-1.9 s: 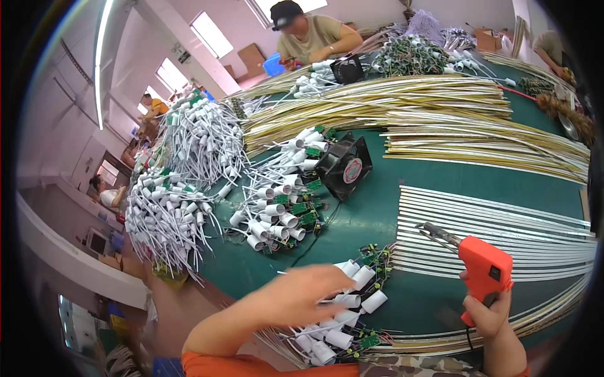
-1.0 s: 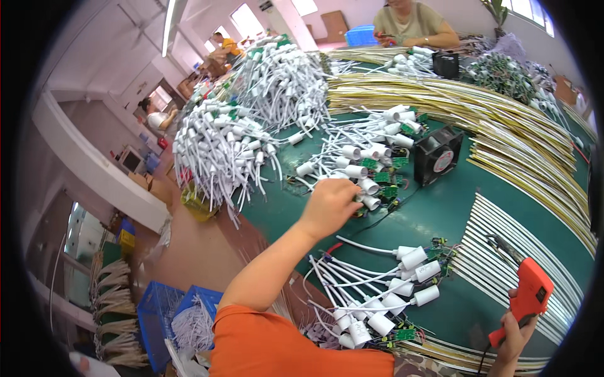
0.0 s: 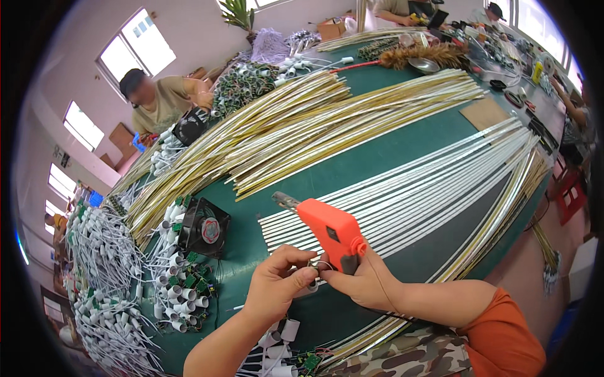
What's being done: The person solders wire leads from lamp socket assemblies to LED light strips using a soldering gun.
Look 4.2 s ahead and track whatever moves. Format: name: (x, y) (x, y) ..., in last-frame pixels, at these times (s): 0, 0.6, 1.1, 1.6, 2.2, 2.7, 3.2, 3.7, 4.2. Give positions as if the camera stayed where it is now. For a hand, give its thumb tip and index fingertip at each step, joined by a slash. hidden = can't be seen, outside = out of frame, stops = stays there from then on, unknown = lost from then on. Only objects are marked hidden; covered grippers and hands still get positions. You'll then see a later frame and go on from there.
orange soldering gun: (331, 229) (327, 231) (326, 230) (341, 220) (341, 223) (377, 195) (364, 230) (350, 236) (338, 267)
white lamp socket with circuit board and wires: (309, 285) (316, 284) (318, 285) (304, 306) (307, 309) (228, 295) (243, 318) stops
left hand: (315, 271)/(314, 256) (319, 281)/(320, 262) (319, 289)/(321, 281) (319, 269)/(316, 271) (327, 275)/(323, 277) (228, 264)/(225, 263) (263, 276)/(259, 277) (271, 270)/(267, 275) (276, 270)/(270, 275)
right hand: (324, 276)/(324, 233) (330, 277)/(331, 222) (335, 278)/(326, 222) (328, 270)/(329, 230) (331, 271)/(330, 233) (350, 248)/(353, 246) (351, 283)/(342, 254) (351, 278)/(341, 246) (344, 296)/(332, 274)

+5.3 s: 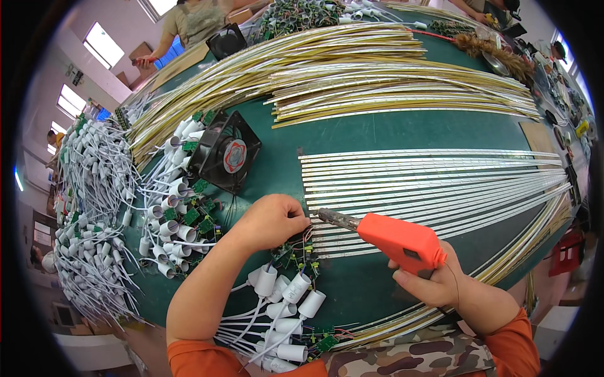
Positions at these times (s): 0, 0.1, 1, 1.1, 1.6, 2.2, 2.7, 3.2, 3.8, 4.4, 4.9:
orange soldering gun: (401, 241) (399, 241) (402, 238) (402, 238) (405, 234) (391, 241) (386, 245) (399, 240) (403, 239) (406, 234) (403, 234)
right hand: (397, 279)/(392, 249) (395, 279)/(390, 249) (398, 278)/(394, 240) (399, 278)/(395, 240) (400, 275)/(395, 237) (391, 277)/(384, 241) (389, 279)/(382, 243) (396, 277)/(392, 242) (401, 278)/(398, 239) stops

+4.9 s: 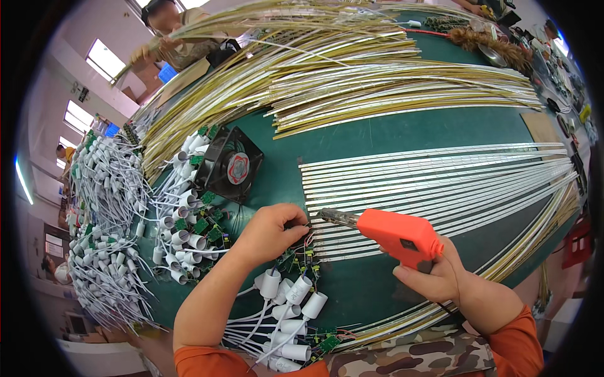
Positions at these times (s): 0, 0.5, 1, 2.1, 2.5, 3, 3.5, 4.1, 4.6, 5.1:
orange soldering gun: (399, 236) (393, 241) (388, 247) (408, 232) (425, 225) (423, 220) (422, 221) (418, 225) (414, 219) (417, 219)
white lamp socket with circuit board and wires: hidden hidden hidden hidden hidden (171, 282) (183, 281) (199, 265) (272, 249) (270, 242)
left hand: (305, 231)/(303, 225) (305, 232)/(306, 227) (307, 231)/(307, 227) (309, 230)/(309, 227) (292, 231)/(285, 218) (229, 276)/(225, 262) (204, 289)/(196, 280) (211, 255)/(208, 242) (284, 212)/(283, 201) (291, 207)/(287, 208)
right hand: (397, 276)/(392, 240) (393, 277)/(388, 240) (391, 280)/(384, 246) (402, 272)/(400, 238) (421, 267)/(412, 234) (419, 262)/(410, 227) (420, 265)/(412, 223) (419, 267)/(409, 228) (410, 262)/(403, 230) (416, 258)/(407, 223)

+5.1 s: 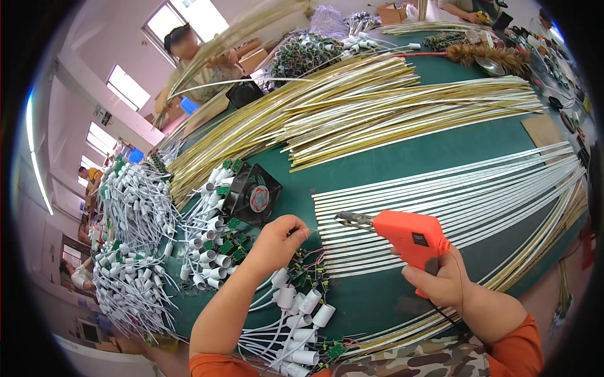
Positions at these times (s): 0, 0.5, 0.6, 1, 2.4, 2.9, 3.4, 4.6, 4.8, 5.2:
orange soldering gun: (411, 237) (410, 237) (410, 236) (411, 235) (383, 259) (390, 255) (392, 255) (383, 255) (382, 256) (393, 250)
white lamp socket with circuit board and wires: (286, 259) (285, 256) (285, 257) (279, 263) (281, 279) (281, 278) (282, 278) hidden hidden hidden
left hand: (305, 231)/(302, 231) (315, 226)/(309, 229) (314, 227)/(310, 228) (315, 234)/(310, 240) (319, 247)/(312, 249) (318, 246)/(312, 250) (316, 256)/(311, 251) (318, 241)/(313, 241) stops
right hand: (409, 271)/(402, 241) (409, 272)/(401, 241) (406, 273)/(402, 246) (405, 273)/(403, 247) (386, 289)/(380, 261) (390, 288)/(386, 256) (390, 288)/(388, 254) (383, 284)/(378, 254) (382, 284)/(378, 254) (391, 284)/(389, 255)

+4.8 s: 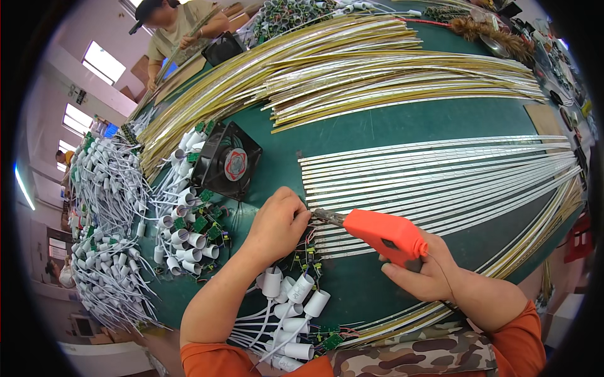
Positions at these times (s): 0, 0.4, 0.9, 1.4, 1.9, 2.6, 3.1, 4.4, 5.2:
orange soldering gun: (385, 236) (399, 228) (401, 230) (402, 232) (401, 229) (389, 237) (405, 226) (426, 212) (420, 220)
white lamp socket with circuit board and wires: hidden hidden (262, 266) (264, 263) (265, 264) (265, 263) (264, 262) (285, 270) (269, 263)
white lamp socket with circuit board and wires: hidden hidden hidden hidden hidden hidden hidden (179, 274) (202, 238)
left hand: (306, 215)/(299, 215) (305, 215)/(299, 215) (304, 215)/(298, 214) (306, 229)/(304, 223) (308, 221)/(301, 219) (307, 218)/(301, 217) (308, 218)/(301, 217) (305, 311)/(274, 263) (198, 227)/(194, 199)
right hand: (386, 269)/(380, 233) (396, 268)/(393, 234) (398, 269)/(396, 231) (399, 272)/(396, 233) (397, 269)/(396, 232) (390, 274)/(385, 239) (401, 268)/(399, 234) (422, 254)/(419, 210) (420, 260)/(410, 216)

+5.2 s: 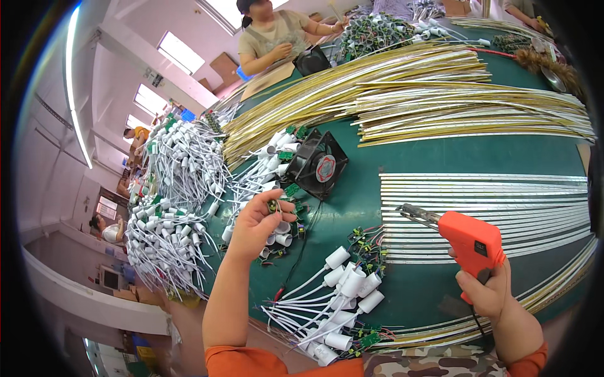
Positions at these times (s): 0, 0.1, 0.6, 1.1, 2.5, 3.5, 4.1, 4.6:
orange soldering gun: (470, 241) (470, 241) (468, 243) (466, 243) (463, 244) (454, 237) stops
white lamp socket with circuit board and wires: (281, 226) (284, 238) (308, 233) (334, 238) (338, 235) (335, 237) stops
left hand: (279, 216)/(281, 192) (287, 218)/(291, 192) (313, 220)/(316, 204) (355, 231)/(350, 232) (368, 213)/(369, 215) (369, 216)/(366, 216) (358, 208)/(356, 212) (369, 224)/(366, 224)
right hand: (463, 277)/(463, 237) (463, 278)/(462, 237) (460, 279)/(457, 248) (455, 280)/(459, 246) (452, 283)/(458, 249) (447, 274)/(445, 233) (449, 276)/(448, 229) (443, 277)/(447, 242)

